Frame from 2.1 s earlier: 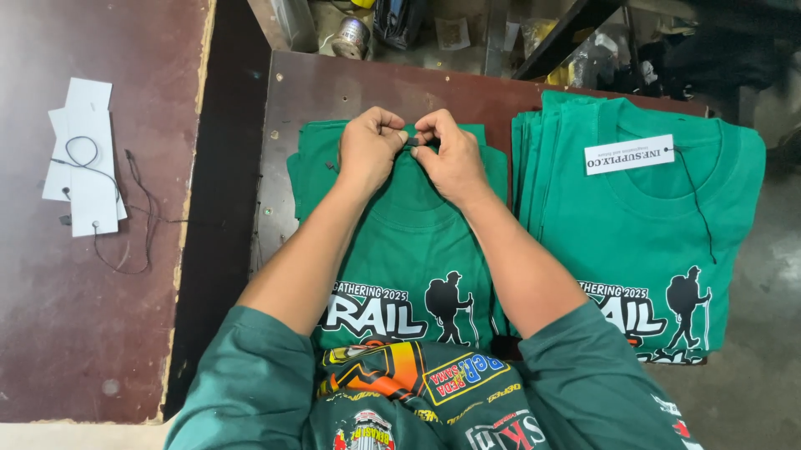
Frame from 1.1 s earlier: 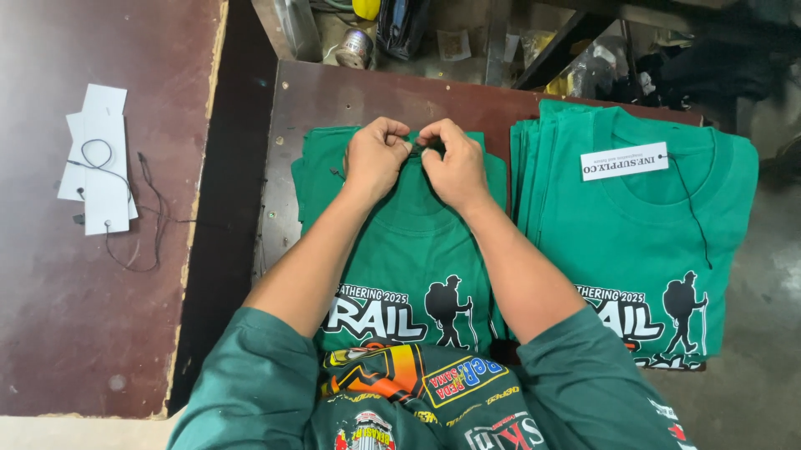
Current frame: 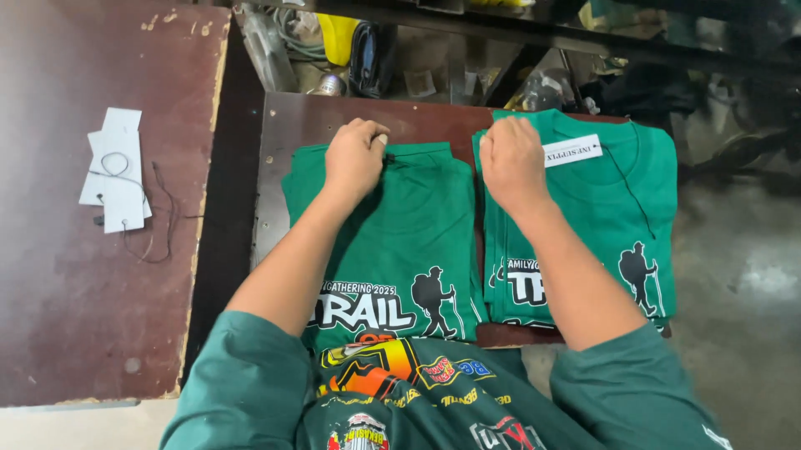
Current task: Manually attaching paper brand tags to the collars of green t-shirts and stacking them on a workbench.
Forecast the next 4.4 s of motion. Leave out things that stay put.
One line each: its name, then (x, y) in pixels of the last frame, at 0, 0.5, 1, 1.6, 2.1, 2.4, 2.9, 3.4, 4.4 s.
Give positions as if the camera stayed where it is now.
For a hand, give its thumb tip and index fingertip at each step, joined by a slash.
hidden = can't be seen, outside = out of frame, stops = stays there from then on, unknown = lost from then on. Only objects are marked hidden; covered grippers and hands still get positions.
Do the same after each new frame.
green printed t-shirt: (390, 250) (391, 244) (391, 246) (397, 245) (392, 245) (388, 246) (386, 238) (378, 234) (383, 238)
white paper tag with string: hidden (358, 203) (357, 199) (356, 193) (356, 193) (353, 190) (367, 172) (358, 179) (358, 179)
left hand: (380, 139)/(386, 135) (413, 155)/(403, 148) (413, 167)/(405, 161) (373, 139)/(367, 142) (348, 148)/(342, 143) (333, 158)/(329, 148) (382, 183)/(360, 157) (456, 317)/(459, 282) (411, 267)/(411, 254)
right hand: (487, 135)/(493, 146) (493, 189)/(492, 198) (488, 194)/(480, 188) (461, 215)/(460, 197) (450, 192)/(445, 170) (441, 167)/(446, 156) (431, 186)/(434, 173) (456, 167)/(457, 167) (482, 183)/(462, 187)

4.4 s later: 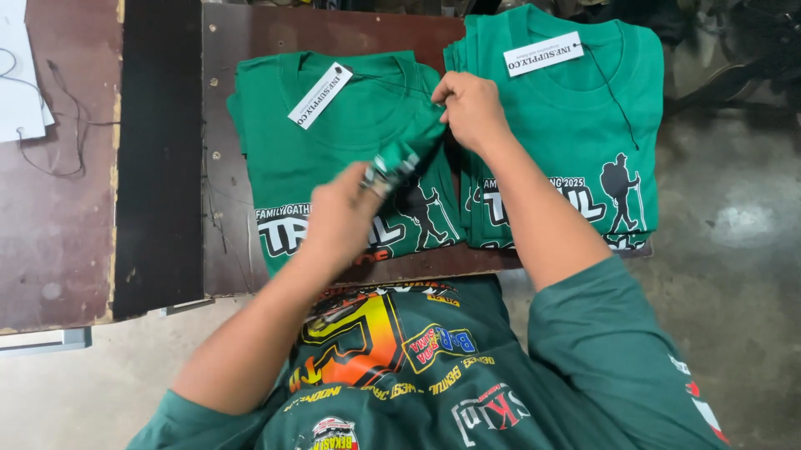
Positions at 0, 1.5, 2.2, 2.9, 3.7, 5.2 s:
green printed t-shirt: (350, 162) (347, 166) (347, 169) (351, 150) (617, 71) (550, 142)
white paper tag with string: (320, 96) (320, 96) (321, 93) (319, 86) outside (547, 13)
left hand: (381, 188)/(381, 175) (409, 239)/(412, 209) (339, 274)/(356, 230) (337, 235)/(357, 206) (652, 165)/(682, 133) (564, 92)/(543, 31)
right hand: (457, 99)/(436, 104) (417, 128)/(446, 98) (413, 127)/(446, 91) (405, 98)/(437, 51) outside (617, 74)/(638, 35)

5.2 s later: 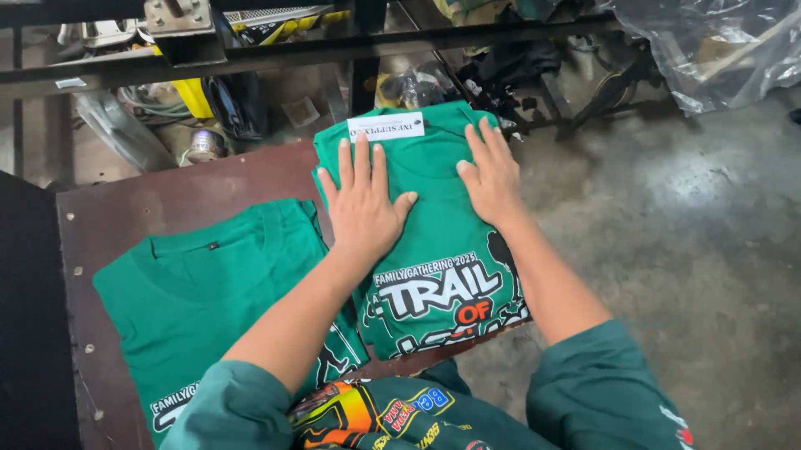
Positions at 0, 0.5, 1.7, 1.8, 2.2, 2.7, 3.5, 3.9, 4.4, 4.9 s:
green printed t-shirt: (428, 231) (448, 207) stops
white paper tag with string: hidden hidden outside outside outside outside outside hidden outside (111, 299)
left hand: (415, 196)/(378, 150) (329, 260)/(284, 212) outside outside outside outside outside unknown
right hand: (464, 161)/(469, 127) (440, 165)/(455, 117) (192, 269)/(178, 258) (192, 269)/(178, 260) (191, 268)/(175, 257) (186, 268)/(175, 256) (184, 265)/(173, 256) (170, 269)/(155, 254) (178, 293)/(163, 298) (291, 312)/(278, 306)

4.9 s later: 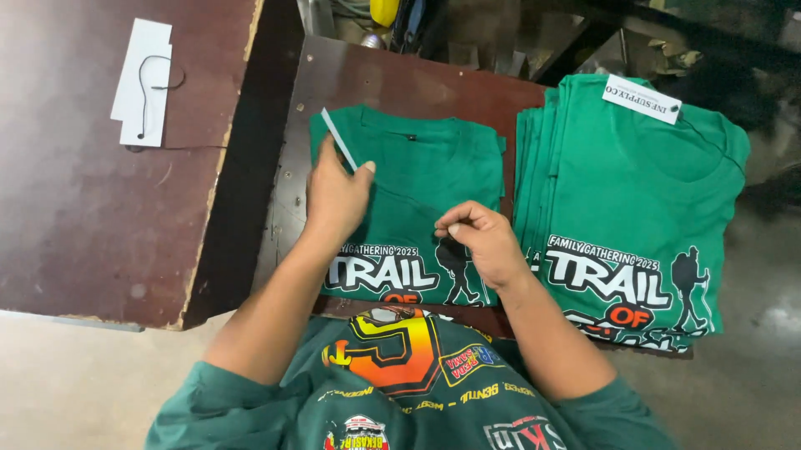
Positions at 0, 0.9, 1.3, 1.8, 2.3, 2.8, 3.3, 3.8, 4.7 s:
left hand: (372, 165)/(337, 132) (414, 224)/(416, 224) (418, 229)/(402, 209) (398, 210)/(403, 209) (408, 221)/(407, 205) (395, 207)/(399, 208) (384, 183)/(382, 186) (369, 195)/(372, 191) (410, 180)/(412, 181)
right hand: (451, 228)/(445, 218) (479, 203)/(418, 200) (482, 198)/(419, 191) (426, 236)/(412, 211) (421, 225)/(425, 205) (413, 221)/(415, 225) (418, 204)/(418, 199) (396, 232)/(398, 234) (421, 167)/(420, 171)

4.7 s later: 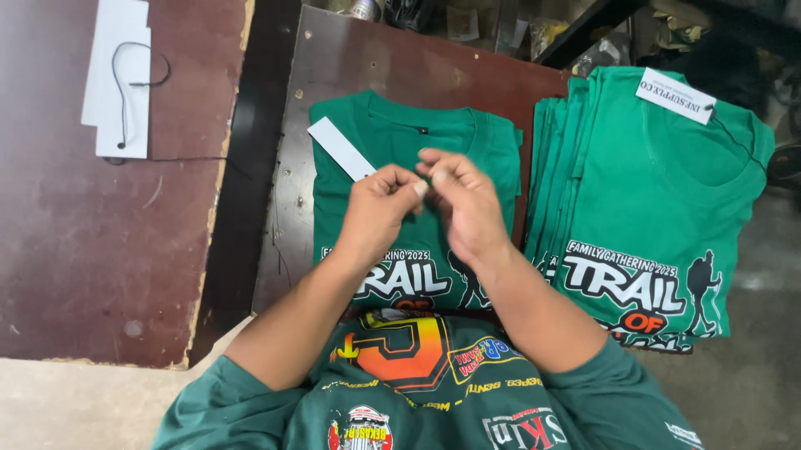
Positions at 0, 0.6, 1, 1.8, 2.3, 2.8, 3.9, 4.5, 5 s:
left hand: (423, 186)/(425, 187) (400, 115)/(403, 117) (415, 120)/(409, 123) (405, 116)/(408, 118) (401, 114)/(400, 121) (401, 111)/(400, 120) (404, 113)/(402, 122) stops
right hand: (434, 171)/(433, 176) (428, 123)/(430, 122) (426, 113)/(432, 120) (424, 127)/(426, 127) (424, 125)/(428, 128) stops

